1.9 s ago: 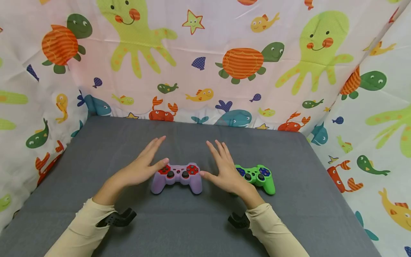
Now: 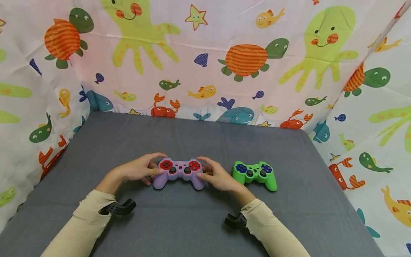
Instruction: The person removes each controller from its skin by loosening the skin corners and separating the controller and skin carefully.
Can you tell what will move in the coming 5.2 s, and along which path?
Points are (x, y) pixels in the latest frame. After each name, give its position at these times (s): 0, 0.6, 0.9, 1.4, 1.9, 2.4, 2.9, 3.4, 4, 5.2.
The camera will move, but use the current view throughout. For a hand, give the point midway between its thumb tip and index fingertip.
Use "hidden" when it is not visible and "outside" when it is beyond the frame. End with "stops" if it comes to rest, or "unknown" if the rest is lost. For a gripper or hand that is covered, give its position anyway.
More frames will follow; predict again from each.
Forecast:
red game controller: (180, 169) (183, 164) (184, 160) (186, 162) (186, 165) (186, 167) (186, 172) stops
purple silicone controller skin: (179, 172) (182, 166) (184, 163) (186, 164) (186, 167) (186, 170) (186, 175) stops
left hand: (169, 164) (171, 159) (172, 156) (174, 158) (174, 160) (176, 158) (181, 164) stops
right hand: (198, 166) (202, 160) (204, 157) (205, 156) (204, 156) (203, 159) (202, 166) stops

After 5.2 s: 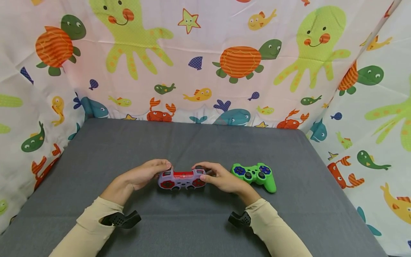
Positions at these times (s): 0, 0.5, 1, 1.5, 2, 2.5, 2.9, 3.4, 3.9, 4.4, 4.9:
left hand: (175, 168) (174, 170) (174, 167) (175, 170) (171, 166) (168, 167) (167, 168) (165, 169) (171, 167) (172, 173) (173, 175)

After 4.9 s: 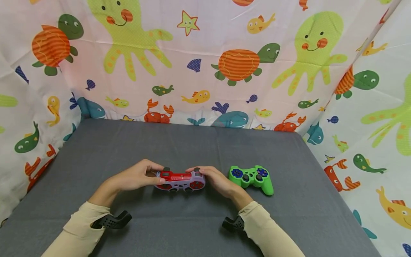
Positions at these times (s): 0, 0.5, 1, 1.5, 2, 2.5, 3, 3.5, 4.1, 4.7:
red game controller: (181, 178) (181, 179) (182, 180) (181, 180) (181, 179) (181, 176) (181, 174) (181, 173) (182, 171) (182, 169)
purple silicone controller skin: (181, 183) (181, 184) (182, 185) (182, 185) (182, 184) (181, 181) (181, 177) (181, 176) (181, 174) (181, 171)
left hand: (170, 177) (171, 177) (171, 177) (171, 176) (170, 176) (171, 172) (171, 170) (170, 167) (170, 164) (170, 160)
right hand: (194, 169) (196, 170) (199, 174) (200, 173) (199, 172) (199, 173) (202, 171) (202, 170) (204, 170) (202, 166)

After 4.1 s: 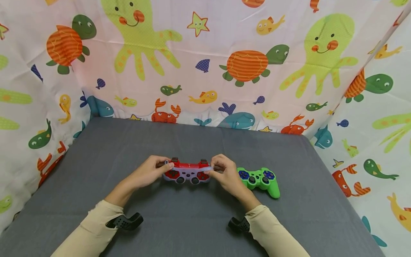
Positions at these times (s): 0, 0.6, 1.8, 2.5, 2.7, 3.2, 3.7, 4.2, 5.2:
red game controller: (188, 171) (188, 169) (188, 163) (188, 166) stops
purple silicone controller skin: (187, 173) (188, 171) (188, 165) (188, 169) stops

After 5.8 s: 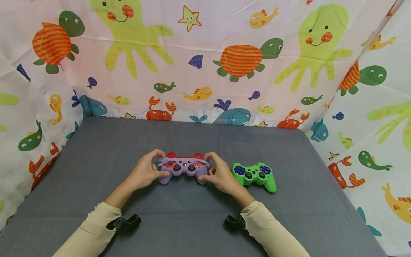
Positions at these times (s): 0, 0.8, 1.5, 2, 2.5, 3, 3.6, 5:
left hand: (169, 165) (169, 166) (170, 167) (172, 165) (179, 164) (178, 164) (178, 166) (177, 168)

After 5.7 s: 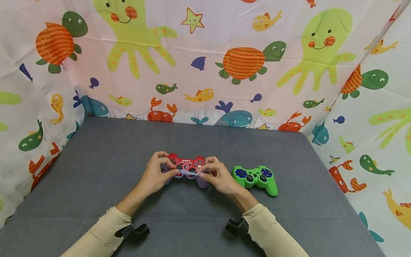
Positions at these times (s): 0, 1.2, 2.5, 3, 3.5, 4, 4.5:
purple silicone controller skin: (186, 173) (185, 173) (185, 168) (186, 166) stops
left hand: (178, 170) (177, 169) (172, 167) (169, 166) (169, 170) (171, 164) (170, 169)
right hand: (200, 173) (198, 173) (206, 171) stops

